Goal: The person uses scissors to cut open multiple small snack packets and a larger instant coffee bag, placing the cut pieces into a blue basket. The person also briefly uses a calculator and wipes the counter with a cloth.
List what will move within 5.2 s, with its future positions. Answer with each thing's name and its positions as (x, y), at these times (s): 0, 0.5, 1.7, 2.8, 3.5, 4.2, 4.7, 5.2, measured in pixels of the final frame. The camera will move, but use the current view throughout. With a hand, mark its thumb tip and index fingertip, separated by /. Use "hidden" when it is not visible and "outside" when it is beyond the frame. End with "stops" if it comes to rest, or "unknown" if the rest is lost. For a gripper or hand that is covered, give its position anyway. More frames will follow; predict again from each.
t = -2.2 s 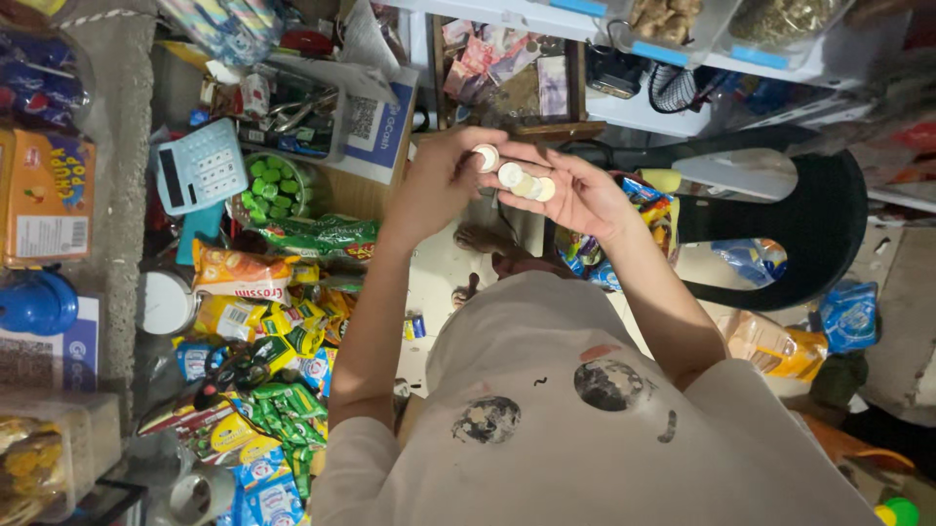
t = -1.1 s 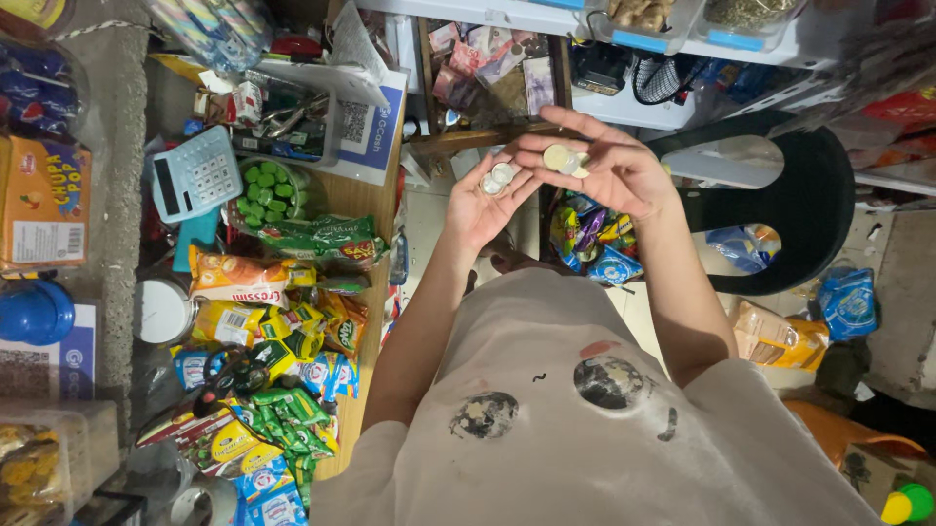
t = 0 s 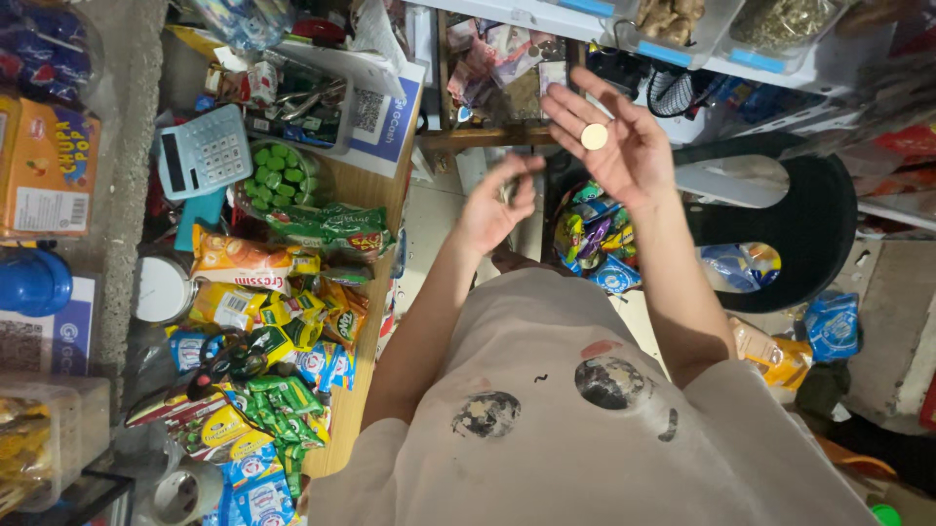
black and red scissors: (227, 362) (227, 362) (227, 362) (227, 362) (227, 362) (227, 362) (227, 362) (286, 430)
left hand: (515, 157)/(535, 158) (529, 172)/(522, 174) unknown
right hand: (621, 101)/(576, 74) (522, 160)/(481, 156) (533, 160)/(525, 166) (550, 122)/(564, 101) (473, 109)/(470, 101) unknown

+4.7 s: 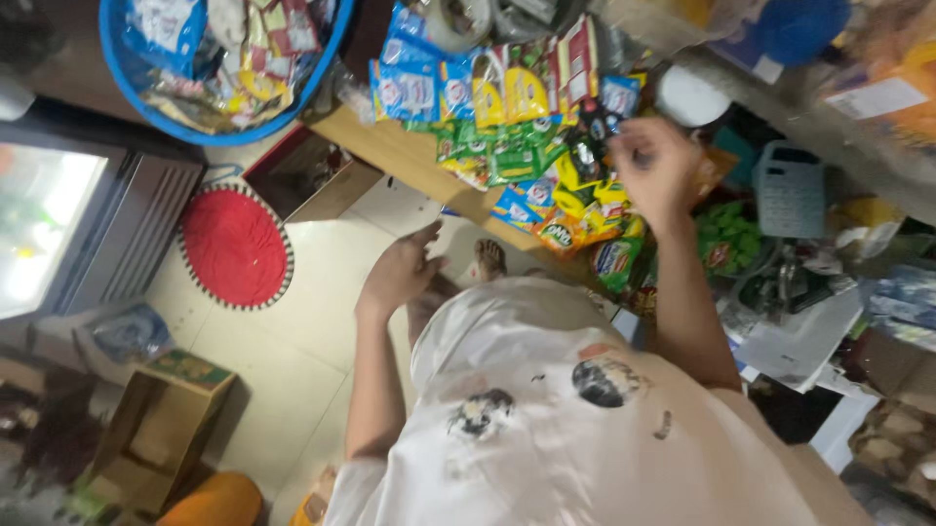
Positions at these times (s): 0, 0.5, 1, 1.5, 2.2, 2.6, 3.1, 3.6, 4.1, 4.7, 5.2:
black and red scissors: (592, 139) (565, 139) (484, 226) (387, 182) (327, 90) (292, 123) stops
white cloth: (227, 22) (227, 22) (228, 16) outside (357, 150) (437, 176) (412, 143) (342, 161) (411, 214) (437, 117) (404, 161)
blue Bear Brand milk pouch: (164, 26) (164, 26) (164, 26) (164, 26) (164, 26) (164, 26) (184, 59) (245, 121) (303, 168) (208, 142) (282, 119)
left hand: (445, 259)/(442, 219) (383, 177)/(377, 147) (215, 72)/(182, 38) outside (262, 110)/(273, 93) (201, 84)/(166, 45) (111, 76)/(133, 78) (201, 126)/(219, 122) (221, 144)/(250, 136) (177, 161)/(209, 163) (258, 172)/(283, 191)
right hand: (630, 137)/(642, 121) (573, 176)/(591, 147) (510, 241)/(508, 213) (422, 203)/(432, 188) (374, 114)/(375, 91) (419, 178)/(421, 141) (390, 157)/(383, 134) (306, 176)/(307, 148) (326, 172)/(314, 142) (364, 135)/(379, 107) (342, 126)/(321, 120)

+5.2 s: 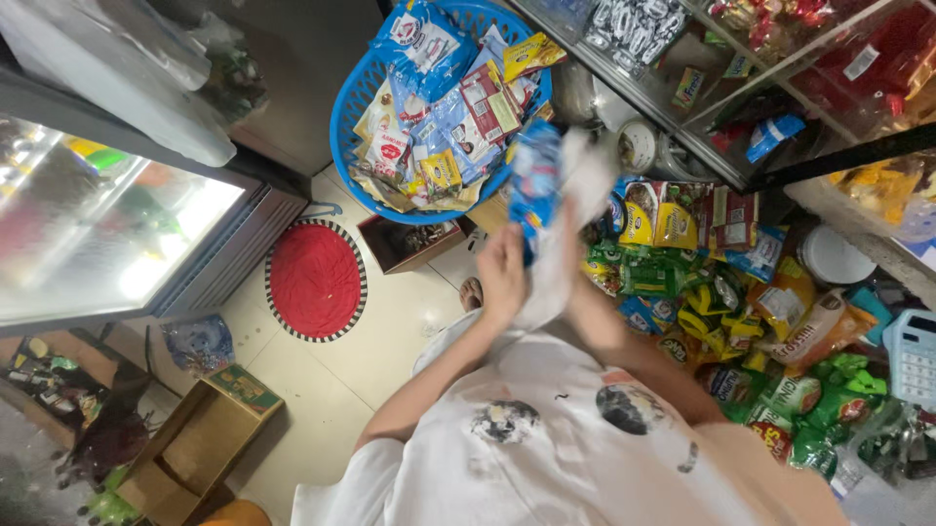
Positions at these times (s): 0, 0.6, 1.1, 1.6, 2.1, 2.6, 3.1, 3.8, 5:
white cloth: (567, 226) (593, 217) (565, 240) (598, 250) (622, 268) (599, 277) (581, 216) (516, 217) (569, 184)
blue Bear Brand milk pouch: (534, 183) (510, 216) (496, 218) (457, 185) (363, 93) (348, 88) stops
blue Bear Brand milk pouch: (424, 44) (424, 44) (424, 44) (424, 44) (424, 44) (424, 42) (448, 44) (447, 181) (525, 225)
left hand: (515, 226)/(522, 245) (433, 198)/(451, 210) (429, 186)/(443, 195) (442, 165)/(443, 160) (334, 56)/(322, 37) (437, 92)/(426, 80) (439, 80)/(432, 93) (410, 203)/(407, 208) (506, 251)/(505, 246)
right hand: (564, 194)/(534, 184) (616, 186)/(624, 164) (562, 209)/(559, 189) (587, 227)/(592, 217) (614, 255)/(625, 246) (603, 270)/(633, 255) (620, 214)/(599, 200) (510, 199)/(515, 181) (575, 203)/(542, 191)

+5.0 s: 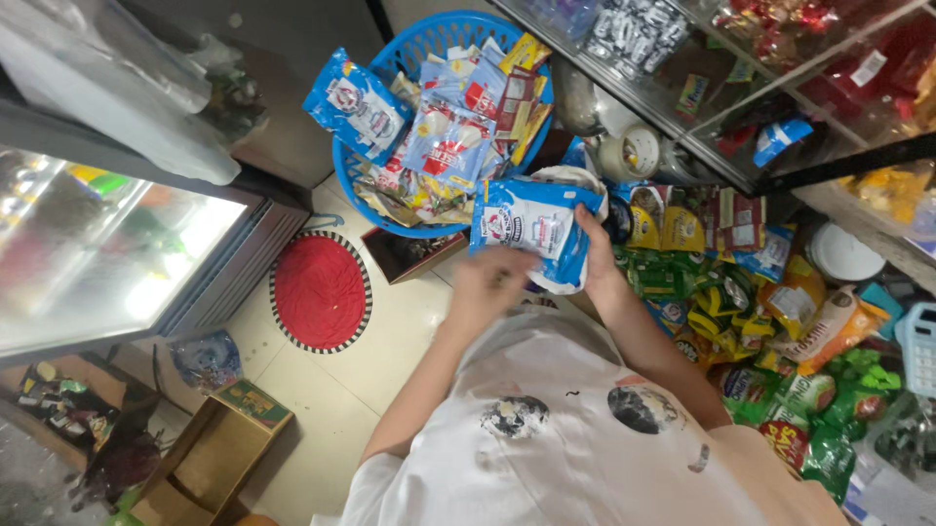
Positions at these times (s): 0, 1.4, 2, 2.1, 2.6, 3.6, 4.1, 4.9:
white cloth: (578, 187) (677, 237) (714, 210) (736, 208) (782, 219) (595, 277) stops
blue Bear Brand milk pouch: (534, 229) (464, 93) (390, 31) (398, 62) stops
metal plier hole punch: hidden hidden hidden hidden outside (898, 295) (526, 260) (539, 208)
left hand: (520, 258)/(518, 253) (458, 99)/(446, 76) (401, 53)/(385, 4) (463, 93)/(450, 39) (641, 218)/(666, 205) (729, 274)/(741, 279) (528, 237)/(536, 220) (437, 174)/(428, 152)
right hand: (585, 206)/(550, 195) (622, 197)/(632, 181) (612, 210)/(655, 163) (628, 217)/(665, 176) outside (863, 318)/(886, 315) (534, 293)/(547, 232) (519, 225)/(514, 222)

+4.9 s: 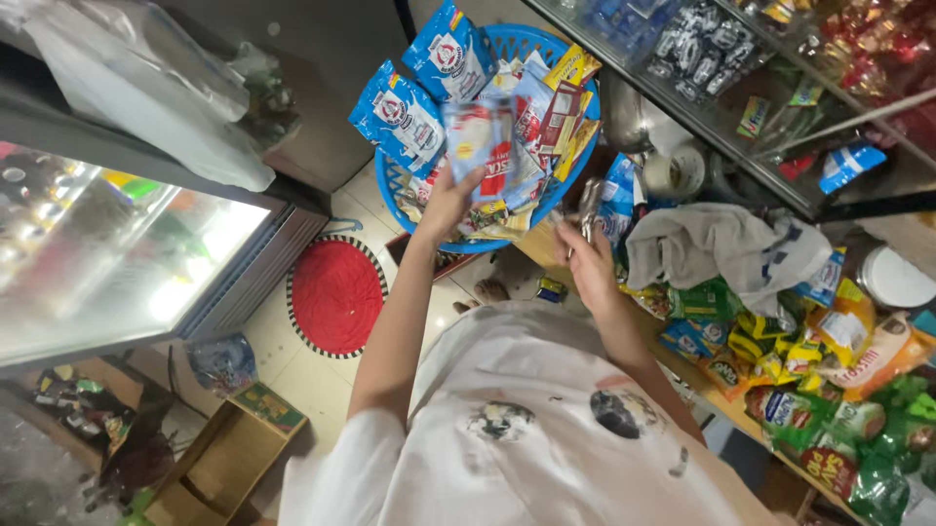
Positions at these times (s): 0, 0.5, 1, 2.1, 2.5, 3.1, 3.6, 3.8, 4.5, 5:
metal plier hole punch: (585, 212) (560, 198) (550, 156) (523, 258) (524, 256) (530, 260) (522, 223) (528, 216) (486, 143) (552, 135)
light blue Nescafe sachet: (480, 146) (427, 183) (495, 270) (389, 227) (376, 242) (382, 243) (424, 195) (448, 177) (387, 158) (351, 173)
left hand: (480, 171)/(470, 149) (463, 247)/(424, 202) (468, 318)/(451, 233) (462, 270)/(435, 239) (469, 276)/(443, 246) (477, 281)/(451, 250) (478, 219)/(456, 187) (494, 213)/(479, 185) (389, 189)/(347, 153) (473, 228)/(439, 182)
right hand: (563, 228)/(558, 224) (548, 210)/(538, 196) (556, 190)/(538, 196) (509, 269)/(509, 254) (509, 273)/(515, 259) (513, 279)/(521, 274) (517, 240)/(518, 238) (523, 243)/(529, 229) (496, 156)/(497, 143) (547, 172)/(522, 154)

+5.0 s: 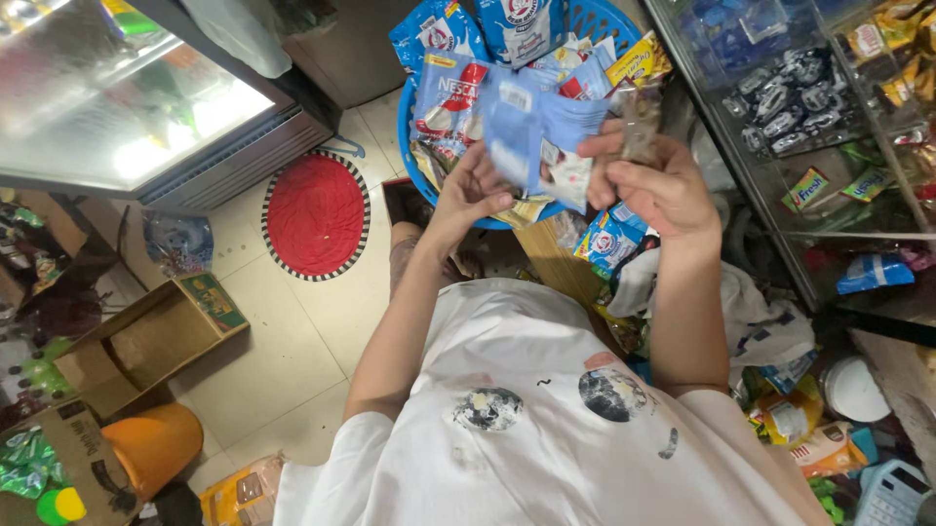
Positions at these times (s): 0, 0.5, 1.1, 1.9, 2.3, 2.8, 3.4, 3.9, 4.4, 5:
metal plier hole punch: (636, 131) (552, 226) (558, 229) (543, 209) (540, 151) (535, 135) (649, 114) (593, 209) (550, 194) (550, 196)
light blue Nescafe sachet: (541, 139) (501, 120) (511, 129) (517, 128) (500, 64) (443, 67) (447, 84) (447, 84) hidden hidden
light blue Nescafe sachet: (582, 80) (582, 80) (582, 80) (582, 80) (582, 80) (582, 80) (556, 109) (500, 101) (480, 100) (475, 109)
left hand: (508, 198)/(489, 140) (505, 194)/(505, 165) (514, 209)/(519, 186) (519, 192)/(520, 175) (500, 110)/(497, 97) (437, 117)/(394, 80) (543, 183)/(533, 136) (507, 156)/(500, 137) (509, 178)/(488, 147) (516, 187)/(497, 162)
right hand: (617, 168)/(597, 141) (543, 233)/(537, 221) (540, 236)/(536, 230) (527, 225)/(529, 211) (534, 166)/(547, 159) (551, 150)/(552, 134) (609, 134)/(624, 117) (601, 162)/(577, 156) (537, 210)/(543, 179) (539, 211)/(537, 197)

